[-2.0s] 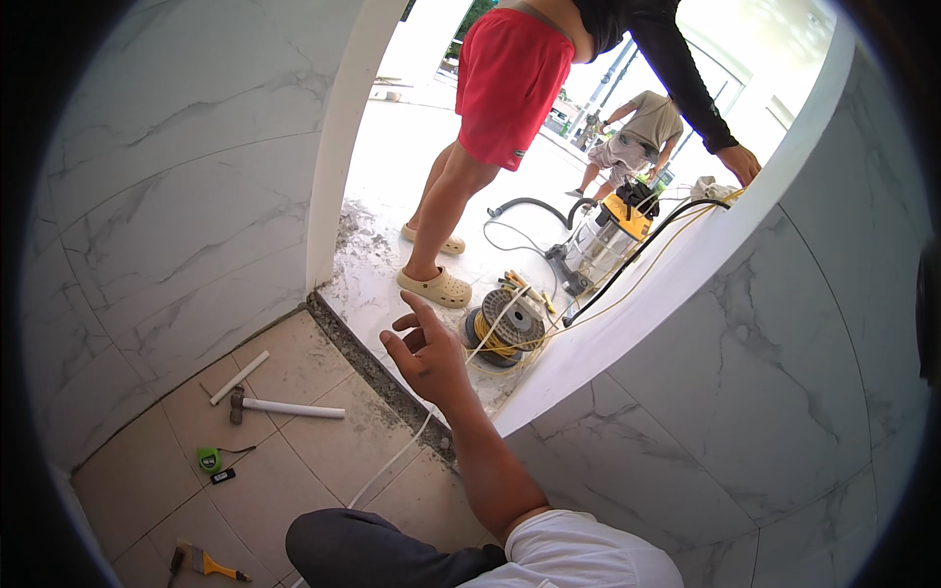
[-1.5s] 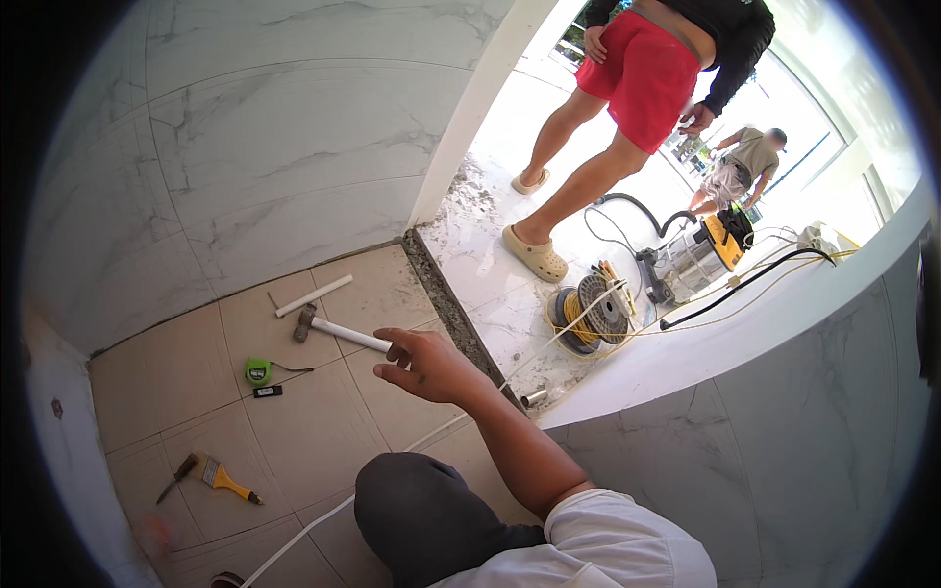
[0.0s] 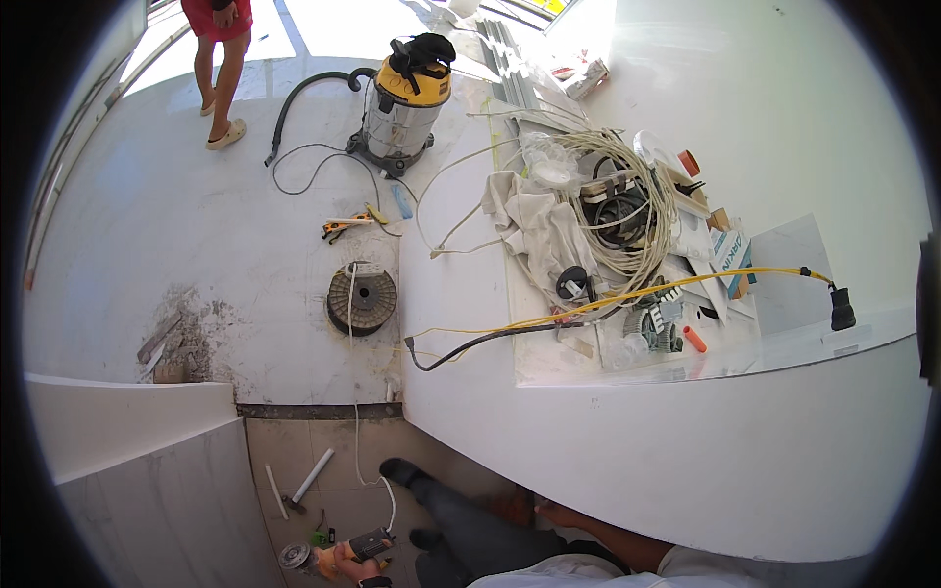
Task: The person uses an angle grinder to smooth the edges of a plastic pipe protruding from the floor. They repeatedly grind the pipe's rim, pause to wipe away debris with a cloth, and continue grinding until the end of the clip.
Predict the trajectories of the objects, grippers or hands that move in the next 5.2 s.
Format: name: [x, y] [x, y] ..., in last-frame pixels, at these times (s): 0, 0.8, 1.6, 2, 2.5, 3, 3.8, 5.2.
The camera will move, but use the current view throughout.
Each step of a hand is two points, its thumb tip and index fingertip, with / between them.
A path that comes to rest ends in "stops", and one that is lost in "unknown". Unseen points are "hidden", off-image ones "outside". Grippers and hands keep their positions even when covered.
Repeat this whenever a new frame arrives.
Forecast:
orange angle grinder: [335, 557] [257, 524] [255, 540] [263, 545] [274, 569] outside outside outside
left hand: [333, 545]/[336, 543] [252, 515]/[264, 511] [253, 530]/[257, 528] [268, 535]/[268, 532] [282, 548]/[285, 543] outside outside outside
right hand: [532, 508]/[537, 498] [367, 415]/[429, 362] [415, 341]/[485, 331] [345, 514]/[334, 483] [338, 554]/[296, 518] outside/[349, 587] outside [462, 584]/[444, 580]

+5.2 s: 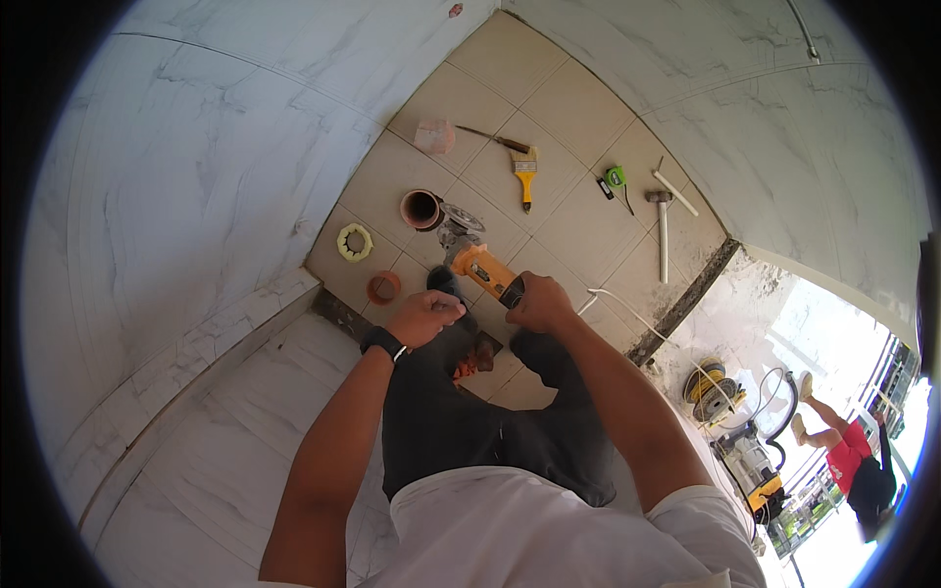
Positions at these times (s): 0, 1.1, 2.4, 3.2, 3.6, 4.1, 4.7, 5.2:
orange angle grinder: [478, 265] [458, 218] [439, 223] stops
left hand: [457, 302]/[450, 305] [473, 220]/[468, 216] [441, 220]/[443, 217] stops
right hand: [512, 315]/[526, 291] [479, 259]/[484, 242] [463, 250]/[471, 236] [470, 245]/[477, 232] stops

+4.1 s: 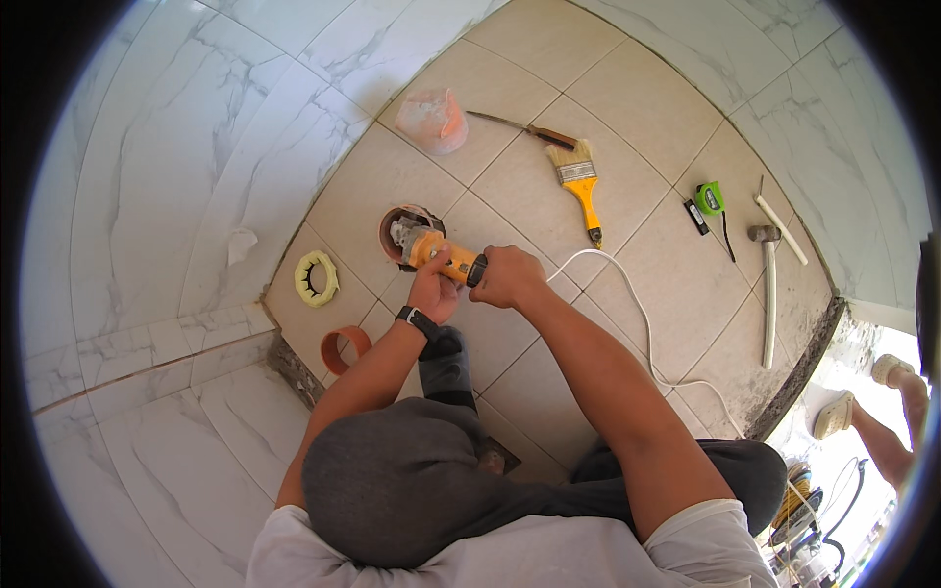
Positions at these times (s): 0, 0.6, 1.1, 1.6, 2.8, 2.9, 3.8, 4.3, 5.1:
orange angle grinder: [437, 253] [436, 253] [437, 253] [436, 251] [426, 253] [427, 248] [422, 244] [417, 241] [405, 240]
left hand: [444, 248]/[448, 245] [445, 247]/[448, 244] [445, 247]/[447, 243] [444, 248]/[446, 243] [427, 246]/[440, 243] [425, 245]/[441, 241] [427, 243]/[443, 239] [420, 237]/[444, 233] [412, 234]/[437, 228]
right hand: [480, 294]/[492, 273] [480, 293]/[493, 271] [481, 292]/[493, 270] [480, 293]/[493, 270] [465, 290]/[476, 272] [464, 288]/[475, 270] [456, 279]/[466, 265] [448, 275]/[457, 260] [433, 274]/[447, 261]

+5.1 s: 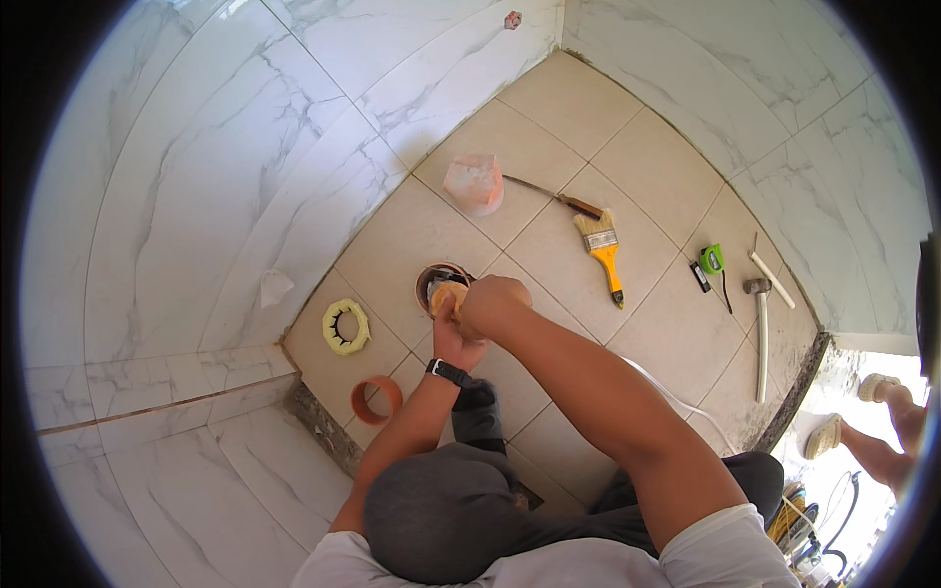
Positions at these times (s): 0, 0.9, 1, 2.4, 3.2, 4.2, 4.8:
orange angle grinder: [447, 298] [414, 348] [413, 346] [415, 338] [415, 337] stops
left hand: [450, 292]/[474, 287] [418, 348]/[426, 348] [416, 344]/[425, 346] [417, 331]/[428, 333] [418, 331]/[428, 332] [419, 326]/[430, 326] [417, 316]/[426, 316]
right hand: [480, 333]/[489, 320] [426, 415]/[451, 392] [421, 412]/[449, 388] [407, 396]/[435, 382] [407, 396]/[437, 382] [405, 390]/[423, 384] [396, 377]/[408, 371]

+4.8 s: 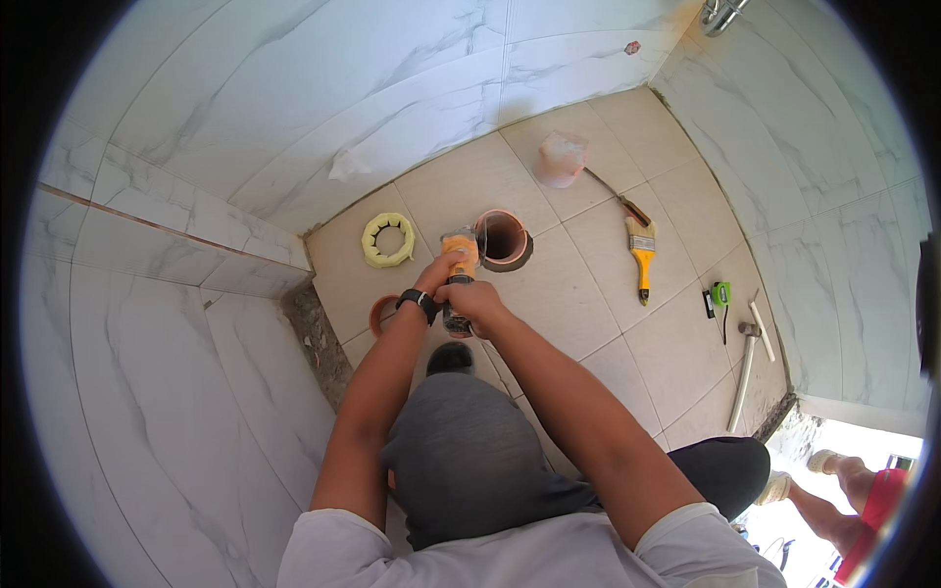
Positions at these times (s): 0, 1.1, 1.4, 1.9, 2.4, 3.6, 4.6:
orange angle grinder: [460, 262] [454, 261] [452, 258] [452, 252] [449, 259] [563, 231] [575, 243]
left hand: [465, 252]/[469, 257] [452, 251]/[456, 257] [449, 248]/[453, 253] [450, 242]/[454, 248] [446, 253]/[451, 264] [588, 237]/[580, 237] [465, 320]/[454, 325]
right hand: [437, 297]/[445, 297] [429, 294]/[435, 297] [427, 289]/[434, 292] [423, 278]/[430, 284] [426, 305]/[458, 296] [603, 263]/[606, 236] [620, 247]/[609, 229]

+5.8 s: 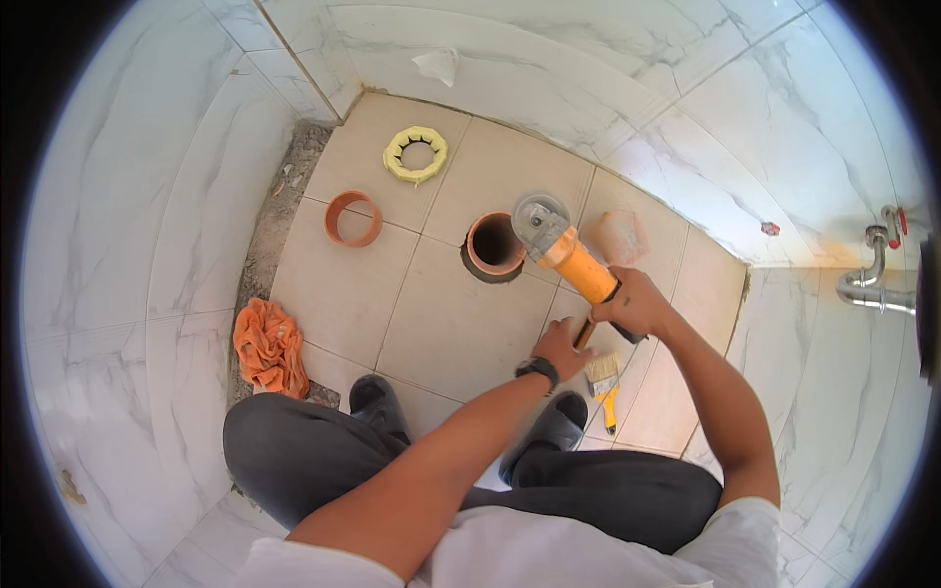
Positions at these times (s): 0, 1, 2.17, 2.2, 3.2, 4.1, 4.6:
orange angle grinder: [576, 265] [540, 274] [530, 271] [529, 270] [531, 262] stops
thin knife with wooden handle: [590, 323] [639, 401] stops
left hand: [590, 345]/[574, 323] [540, 269]/[546, 279] [539, 256]/[537, 263] stops
right hand: [594, 314]/[602, 293] [563, 317]/[571, 297] [546, 306]/[553, 306] stops

